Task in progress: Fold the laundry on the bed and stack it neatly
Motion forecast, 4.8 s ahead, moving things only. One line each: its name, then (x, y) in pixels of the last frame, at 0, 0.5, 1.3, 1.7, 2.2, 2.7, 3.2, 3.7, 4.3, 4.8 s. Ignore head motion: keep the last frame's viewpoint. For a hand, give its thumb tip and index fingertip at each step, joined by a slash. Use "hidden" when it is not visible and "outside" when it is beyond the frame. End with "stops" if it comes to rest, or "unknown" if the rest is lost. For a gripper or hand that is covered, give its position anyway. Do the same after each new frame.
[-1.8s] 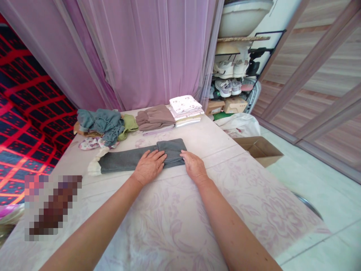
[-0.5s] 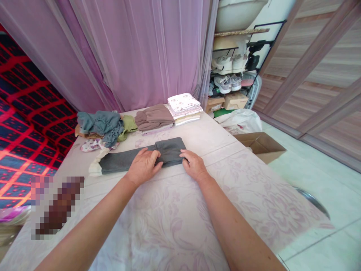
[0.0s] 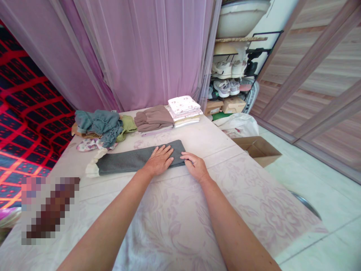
dark grey pants with cream lace cuffs: (141, 158) (140, 158) (139, 159) (139, 159) (139, 159) (139, 159) (144, 162) (144, 160) (158, 154) (161, 153)
left hand: (172, 158)/(173, 150) (160, 165)/(164, 158) (172, 154)/(172, 147) (169, 160)/(167, 147) (167, 162)/(164, 148) (125, 163)/(123, 155) (102, 167)/(87, 168) (107, 146)/(93, 138) (168, 151)/(168, 129) (147, 162)/(136, 151)
right hand: (187, 161)/(180, 159) (184, 159)/(180, 155) (186, 150)/(181, 145) (171, 151)/(170, 145) (168, 145)/(166, 139) (166, 151)/(166, 144) (158, 158)/(159, 151) (158, 161)/(159, 156) (167, 133)/(169, 134) (170, 139)/(172, 138)

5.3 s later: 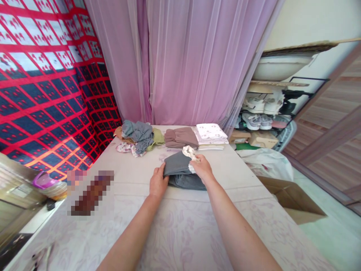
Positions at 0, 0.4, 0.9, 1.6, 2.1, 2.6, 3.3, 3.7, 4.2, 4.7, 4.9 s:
dark grey pants with cream lace cuffs: (184, 170) (186, 172) (177, 170) (165, 174) (165, 174) (166, 177) (164, 176) (166, 176) (166, 173) (179, 170) (182, 170)
left hand: (166, 176)/(165, 162) (166, 180)/(168, 165) (165, 174)/(157, 159) (134, 171)/(132, 167) (128, 168)/(129, 165) (131, 168)/(121, 167) (125, 169)/(128, 165) (131, 171)/(121, 167) (143, 165)/(127, 153) (176, 175)/(172, 153) (166, 182)/(162, 164)
right hand: (190, 161)/(192, 156) (200, 174)/(202, 165) (175, 152)/(180, 144) (159, 187)/(160, 173) (154, 190)/(154, 176) (151, 180)/(147, 179) (139, 189)/(137, 176) (138, 189)/(138, 176) (161, 164)/(159, 162) (179, 160)/(183, 151) (188, 162)/(190, 152)

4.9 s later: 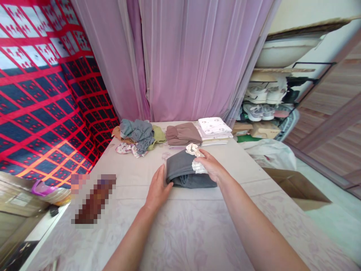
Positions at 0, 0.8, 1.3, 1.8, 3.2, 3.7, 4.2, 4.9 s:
dark grey pants with cream lace cuffs: (188, 169) (193, 172) (193, 173) (193, 173) (190, 173) (191, 172) (192, 172) (183, 137)
left hand: (172, 182)/(166, 164) (177, 183)/(181, 175) (200, 172)/(194, 161) (190, 176)/(190, 166) (188, 178)/(192, 171) (187, 186)/(194, 175) (190, 186)/(194, 175) (169, 139)/(168, 138)
right hand: (194, 160)/(194, 149) (211, 168)/(209, 159) (212, 162)/(213, 150) (199, 172)/(192, 165) (199, 181)/(193, 170) (199, 178)/(195, 172) unknown

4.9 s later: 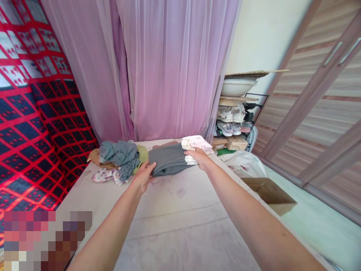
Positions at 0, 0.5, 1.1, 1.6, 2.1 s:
dark grey pants with cream lace cuffs: (170, 159) (168, 149) (171, 148) stops
left hand: (157, 162)/(155, 160) (159, 150)/(149, 147) (163, 144)/(162, 140) (168, 152)/(169, 149) (169, 152)/(169, 149)
right hand: (184, 153)/(184, 151) (178, 144)/(178, 141) (175, 136)/(172, 131) (171, 148)/(169, 146) (179, 173)/(174, 170)

